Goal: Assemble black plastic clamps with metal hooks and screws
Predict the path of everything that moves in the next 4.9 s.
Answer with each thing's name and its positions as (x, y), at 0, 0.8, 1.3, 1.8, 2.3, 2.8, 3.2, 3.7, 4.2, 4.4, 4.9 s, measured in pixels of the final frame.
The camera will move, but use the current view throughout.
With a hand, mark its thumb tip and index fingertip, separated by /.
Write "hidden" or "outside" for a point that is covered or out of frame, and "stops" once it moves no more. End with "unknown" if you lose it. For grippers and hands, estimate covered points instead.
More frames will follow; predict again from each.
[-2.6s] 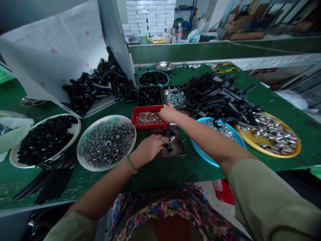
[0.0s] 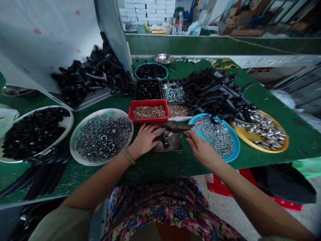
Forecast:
wooden-handled hammer: (189, 135) (213, 138) (215, 139) (217, 140) (217, 140) (217, 140) (217, 140) (217, 140) (221, 144) (208, 136) (190, 129)
black clamp assembly with metal fitting: (164, 137) (168, 133) (169, 137) (165, 138) (166, 136) (166, 136) (169, 136) stops
left hand: (159, 142)/(164, 128) (165, 135)/(170, 131) (171, 126)/(167, 127) (162, 146)/(162, 142) (176, 106)/(175, 110) (173, 109)/(174, 110) (166, 131)/(166, 131) (166, 136)/(166, 135) (167, 142)/(167, 137) stops
right hand: (187, 139)/(182, 131) (207, 135)/(207, 130) (178, 110)/(177, 111) (159, 125)/(154, 117) (178, 110)/(180, 111) (179, 113)/(177, 114) (171, 124)/(171, 126) (172, 127)/(171, 129) (224, 150)/(224, 145) (211, 146)/(207, 137) (192, 137)/(188, 128)

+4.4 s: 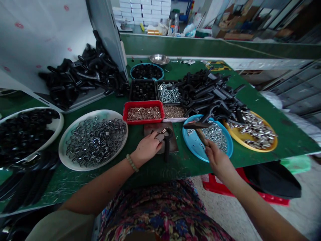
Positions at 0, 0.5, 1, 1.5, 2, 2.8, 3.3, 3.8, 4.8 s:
wooden-handled hammer: (203, 138) (185, 131) (186, 138) (200, 132) (200, 136) (188, 141) (189, 142) (224, 155) (224, 155)
left hand: (162, 144)/(163, 138) (162, 144)/(164, 139) (172, 110)/(172, 113) (173, 108)/(175, 108) (170, 129)/(169, 131) (158, 150)/(159, 135) (140, 153)/(146, 144) (56, 122)/(52, 125) (150, 142)/(149, 136)
right hand: (205, 147)/(201, 139) (187, 139)/(184, 129) (189, 147)/(185, 135) (201, 142)/(197, 133) (200, 146)/(196, 138) (190, 153)/(187, 137) (191, 152)/(189, 142) (172, 150)/(181, 152) (175, 144)/(168, 146)

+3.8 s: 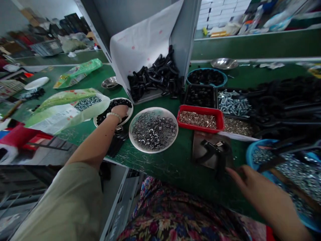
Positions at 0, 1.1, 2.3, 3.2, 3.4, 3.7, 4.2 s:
black clamp assembly with metal fitting: (215, 153) (218, 156) (113, 138) hidden hidden hidden hidden
silver screw: hidden hidden hidden (231, 132) (242, 134) (233, 135) (230, 147)
left hand: (132, 110)/(129, 111) (214, 152)/(210, 145) (107, 138)/(107, 136) (204, 106)/(206, 105) (205, 106)/(208, 102) (232, 133)/(233, 129) (230, 147)/(228, 139)
right hand: (229, 172)/(241, 179) (244, 166)/(230, 165) unknown

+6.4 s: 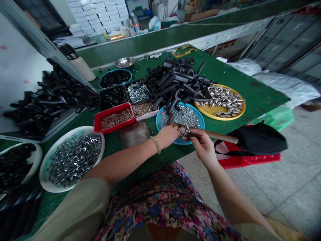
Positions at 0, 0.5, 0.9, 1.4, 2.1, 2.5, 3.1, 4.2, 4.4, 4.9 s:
silver screw: (186, 132) (156, 140) (138, 131) (136, 131) (133, 132) (134, 144) (135, 152) hidden hidden hidden
small black plastic knob: (191, 135) (160, 146) (146, 135) (142, 136) (138, 137) (139, 148) (141, 158) (135, 153) (135, 152) hidden
black plastic clamp handle: hidden hidden hidden hidden (77, 115) (120, 144) (124, 151) (125, 150) (125, 149) (128, 141)
left hand: (178, 133)/(180, 134) (155, 138)/(156, 136) (130, 130)/(134, 130) (96, 111)/(101, 108) (83, 110)/(77, 105) (127, 140)/(125, 134) (131, 152)/(129, 143) (133, 154)/(129, 141) (132, 151)/(129, 140) (132, 145)/(130, 127)
right hand: (191, 138)/(190, 132) (163, 148)/(156, 145) (145, 138)/(145, 132) (142, 136)/(142, 133) (138, 138)/(137, 135) (141, 149)/(135, 146) (143, 158)/(135, 156) (133, 154)/(137, 147) (131, 153)/(135, 145) (123, 120)/(124, 121)

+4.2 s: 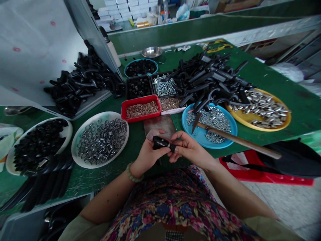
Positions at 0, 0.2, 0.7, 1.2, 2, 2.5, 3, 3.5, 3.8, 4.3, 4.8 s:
wooden-handled hammer: (232, 138) (232, 138) (232, 138) (232, 138) (232, 138) (204, 129) (190, 129) (231, 145) stops
black plastic clamp handle: (160, 142) (160, 141) (156, 134) (161, 132) (160, 132) (161, 132) (162, 134) (160, 123) (161, 123) (162, 129) (155, 125)
silver metal fitting: hidden hidden hidden hidden hidden hidden hidden hidden hidden (189, 117) (161, 121)
left hand: (170, 148)/(163, 134) (169, 145)/(163, 133) (159, 138)/(160, 120) (161, 139)/(162, 127) (162, 138)/(160, 124) (162, 138)/(159, 124) (162, 137)/(166, 126) (167, 120)/(162, 115) (168, 122)/(159, 113) (162, 117)/(158, 116) (164, 126)/(156, 110)
right hand: (173, 149)/(172, 141) (171, 147)/(169, 139) (153, 111)/(153, 112) (149, 107)/(149, 107) (165, 127)/(164, 126) (201, 132)/(197, 126) (189, 132)/(186, 124) unknown

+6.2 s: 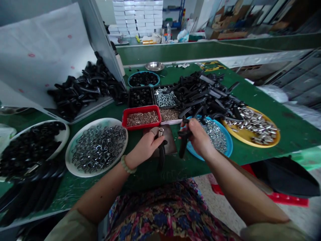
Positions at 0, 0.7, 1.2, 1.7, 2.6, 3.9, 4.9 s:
wooden-handled hammer: (236, 167) (236, 167) (236, 167) (236, 167) (236, 167) (236, 167) (177, 136)
black plastic clamp handle: (161, 149) (158, 153) (161, 154) (158, 150) (153, 145) (159, 147) (160, 144)
silver metal fitting: (161, 131) (160, 138) (163, 139) (164, 142) (166, 142) (166, 140) (166, 138)
black plastic hooked clamp arm: (184, 139) (182, 155) (176, 160) (149, 134) (156, 135) (162, 134) (160, 136)
left hand: (164, 137)/(163, 140) (164, 142)/(164, 141) (165, 141)/(165, 140) (155, 148)/(161, 143) (144, 114)/(147, 109) (156, 137)/(159, 125) (157, 146)/(159, 134)
right hand: (192, 119)/(187, 123) (169, 132)/(172, 143) (165, 132)/(167, 142) (151, 118)/(152, 117) (160, 114)/(159, 115) (171, 140)/(169, 139) (176, 139)/(172, 133)

